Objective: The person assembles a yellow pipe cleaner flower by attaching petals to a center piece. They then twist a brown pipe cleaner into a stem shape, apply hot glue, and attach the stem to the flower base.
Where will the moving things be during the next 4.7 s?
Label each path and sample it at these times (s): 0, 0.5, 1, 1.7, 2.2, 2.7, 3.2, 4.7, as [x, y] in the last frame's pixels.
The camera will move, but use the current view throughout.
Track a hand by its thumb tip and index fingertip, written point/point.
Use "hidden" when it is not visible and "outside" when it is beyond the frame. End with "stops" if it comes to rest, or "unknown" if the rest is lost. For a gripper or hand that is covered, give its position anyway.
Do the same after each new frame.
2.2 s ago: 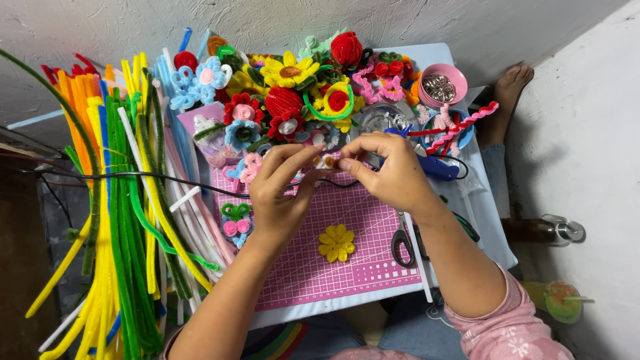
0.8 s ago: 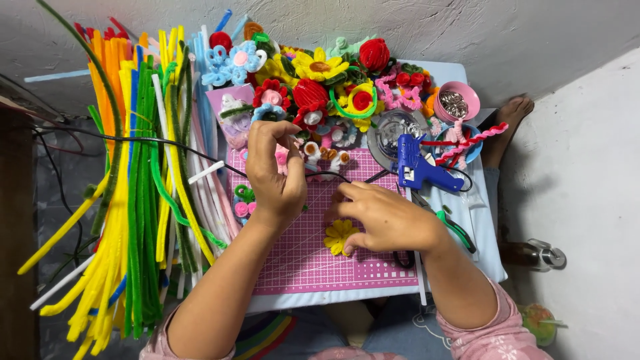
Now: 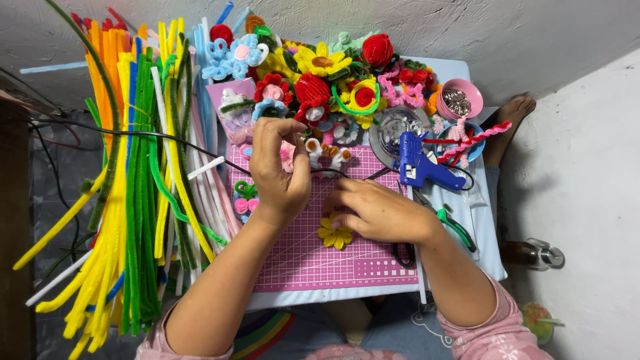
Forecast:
yellow pipe cleaner flower: [335, 232] [318, 225] [324, 219] [339, 221] stops
small brown pipe cleaner coil: hidden hidden hidden [380, 201] [367, 180] [353, 157] [342, 145] [345, 156]
blue hot glue gun: [420, 165] [420, 165] [420, 165] [420, 165] [422, 164] [424, 160] [438, 155] [393, 172]
left hand: [295, 144]/[305, 131] [296, 141]/[307, 131] [295, 138]/[306, 131] [354, 181]/[366, 183] [372, 201]/[375, 204] [349, 156]/[356, 147] [335, 147]/[335, 136] [341, 159]/[337, 145]
right hand: [325, 228]/[330, 212] [324, 220]/[327, 204] [334, 222]/[323, 204] [438, 190]/[432, 177] [435, 186]/[429, 148] [436, 183]/[435, 151] [429, 172]/[427, 159] [380, 178]/[381, 172]

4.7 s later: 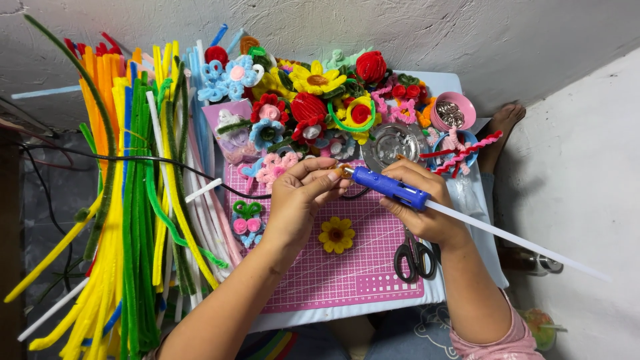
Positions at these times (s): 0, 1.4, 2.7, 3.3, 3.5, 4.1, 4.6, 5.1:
small brown pipe cleaner coil: [342, 172] [348, 165] [345, 166] [358, 175] [356, 174] [353, 174] [357, 181] [362, 185]
blue hot glue gun: [390, 187] [432, 151] [428, 160] [436, 172] stops
left hand: [337, 174]/[333, 161] [336, 170]/[340, 155] [336, 170]/[334, 150] [348, 178]/[349, 160] [349, 179]/[351, 161] [342, 176]/[345, 155] [353, 181]/[336, 148] [357, 187]/[346, 153]
right hand: [377, 193]/[378, 187] [420, 160]/[429, 159] [424, 182]/[431, 160] [395, 178]/[392, 171] [355, 179]/[358, 168] [501, 196]/[485, 225] [457, 201]/[444, 202] [374, 188]/[376, 188]

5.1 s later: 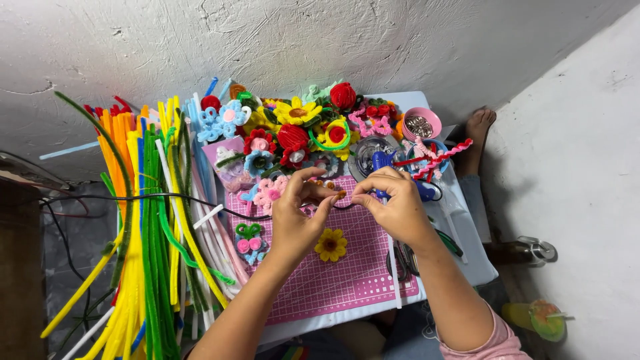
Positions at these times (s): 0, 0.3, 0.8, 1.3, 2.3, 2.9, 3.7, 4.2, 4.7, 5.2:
yellow pipe cleaner flower: [330, 245] [330, 245] [330, 245] [331, 243] [339, 191] [341, 194] [339, 191] [340, 189] [338, 192] [336, 194]
small brown pipe cleaner coil: [340, 194] [338, 192] [323, 180] [327, 181] [339, 190] [337, 193] hidden hidden [338, 192] [337, 195]
left hand: [338, 197]/[324, 169] [335, 199]/[329, 172] [316, 184]/[309, 167] [319, 185]/[310, 169] [330, 194]/[330, 180] [326, 194]/[332, 182] [326, 202]/[343, 187] [328, 199]/[349, 182] [339, 200]/[323, 165] [344, 204]/[330, 174]
right hand: [353, 197]/[355, 196] [395, 153]/[389, 169] [334, 231]/[331, 231] [329, 251]/[323, 233] [344, 199]/[336, 170] [346, 200]/[336, 172] [346, 199]/[337, 173] [348, 193]/[339, 170] [343, 195]/[338, 173] [345, 194]/[335, 175]

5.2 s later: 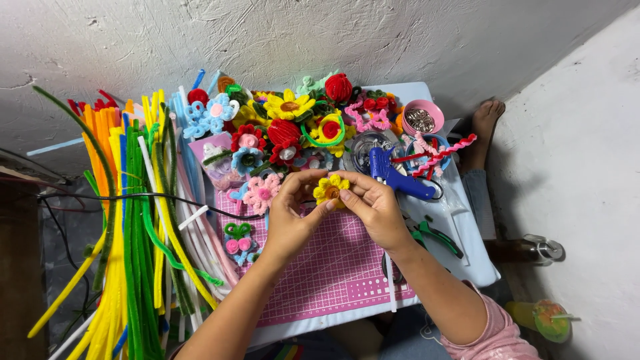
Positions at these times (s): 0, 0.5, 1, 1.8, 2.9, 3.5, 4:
left hand: [339, 201]/[325, 171] [333, 196]/[322, 171] [331, 195]/[321, 173] [330, 192]/[320, 173] [332, 195]/[322, 176] [338, 199]/[323, 171] [337, 199]/[321, 171]

